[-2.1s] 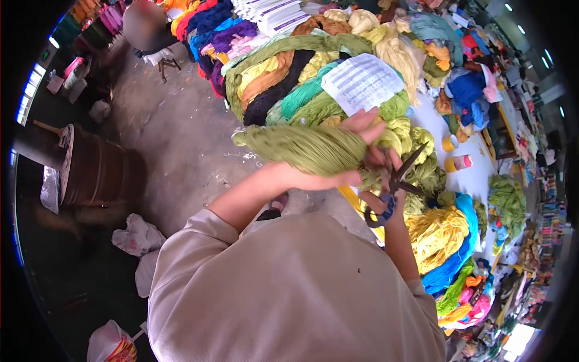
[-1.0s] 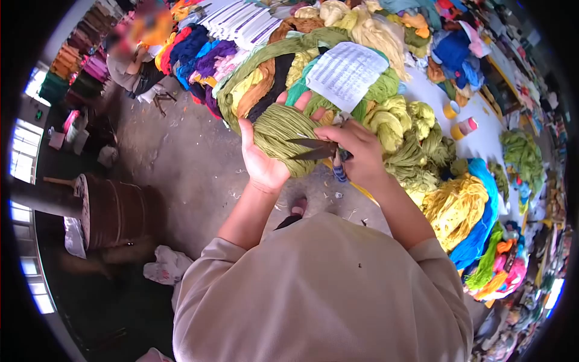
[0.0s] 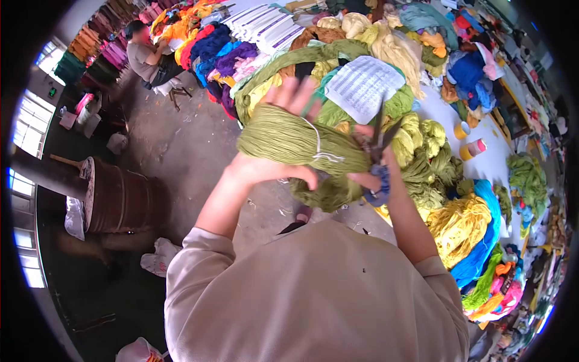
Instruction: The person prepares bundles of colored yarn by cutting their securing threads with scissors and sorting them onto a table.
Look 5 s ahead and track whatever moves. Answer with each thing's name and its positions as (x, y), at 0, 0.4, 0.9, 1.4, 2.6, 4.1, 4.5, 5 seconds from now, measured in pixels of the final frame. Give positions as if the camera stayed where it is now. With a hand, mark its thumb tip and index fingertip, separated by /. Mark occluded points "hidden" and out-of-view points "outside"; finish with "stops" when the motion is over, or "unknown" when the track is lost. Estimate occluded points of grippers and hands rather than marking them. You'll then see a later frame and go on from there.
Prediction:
scissors with blue-wrapped handles: (377, 158) (357, 156) (322, 164) (316, 169) (298, 136) (398, 171) (411, 166) (443, 156)
olive green yarn hank: (308, 149) (296, 130) (272, 135) (271, 167) (277, 145) (299, 39) (296, 61) (283, 69)
left hand: (322, 183)/(318, 92) (254, 79)/(266, 67) (253, 122)/(272, 130) (262, 129)/(279, 144) (259, 115)/(262, 119) outside (330, 33)/(331, 39) (330, 83)/(331, 89)
right hand: (347, 177)/(354, 126) (349, 149)/(338, 144) (306, 177)/(308, 153) (312, 179)/(302, 179) (298, 131)/(293, 148) (384, 163)/(392, 166) (414, 166)/(419, 169) (447, 160)/(449, 160)

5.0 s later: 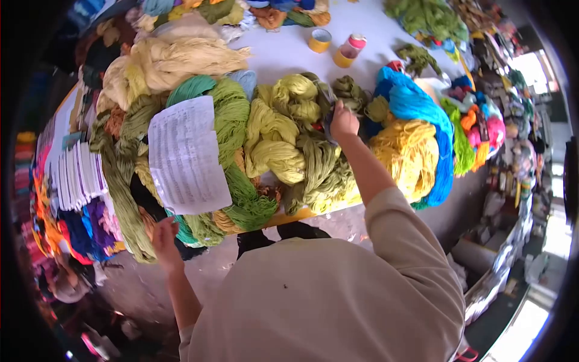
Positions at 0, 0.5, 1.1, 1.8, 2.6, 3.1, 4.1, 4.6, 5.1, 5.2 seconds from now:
scissors with blue-wrapped handles: (329, 113) outside hidden outside outside outside outside outside outside outside
olive green yarn hank: (348, 93) (350, 41) outside outside outside outside (189, 360) outside outside outside
left hand: (165, 224)/(171, 221) (212, 253)/(210, 244) (195, 348)/(199, 353) outside unknown
right hand: (337, 112)/(339, 109) (391, 0)/outside unknown

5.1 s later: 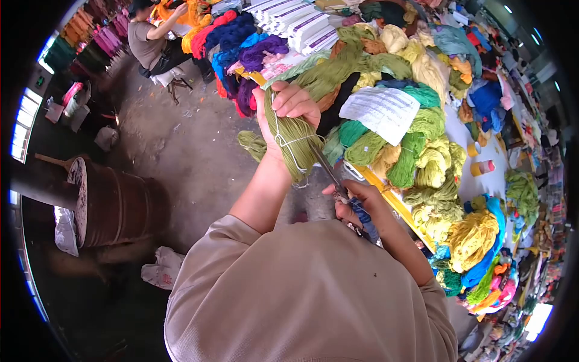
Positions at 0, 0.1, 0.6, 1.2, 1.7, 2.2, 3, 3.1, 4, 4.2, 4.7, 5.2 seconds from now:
scissors with blue-wrapped handles: (342, 191) (340, 191) (360, 175) (397, 225) (413, 157) (373, 168) (373, 160) (357, 180) (433, 145) (413, 157) (362, 176) (356, 173)
olive green yarn hank: (291, 140) (290, 141) (314, 156) (296, 123) (339, 146) (309, 128) (323, 144) (327, 142) (334, 120) (328, 115) (319, 107) (306, 106)
left hand: (251, 87)/(271, 89) (249, 88)/(270, 89) (276, 95)/(312, 106) (266, 88)/(303, 80) (361, 161)/(378, 106) (259, 90)/(326, 72) (290, 99)/(345, 98) (297, 101)/(347, 101) (323, 109)/(333, 76) (260, 94)/(293, 62) (271, 85)/(330, 72) (258, 87)/(316, 72)
right hand: (331, 211)/(330, 194) (328, 212)/(327, 193) (332, 193)/(340, 169) (385, 236)/(386, 222) (380, 175)/(406, 125) (361, 188)/(356, 161) (345, 174)/(351, 151) (342, 168)/(344, 147) (408, 160)/(428, 117) (396, 159)/(412, 122) (359, 194)/(348, 177) (352, 191)/(343, 175)

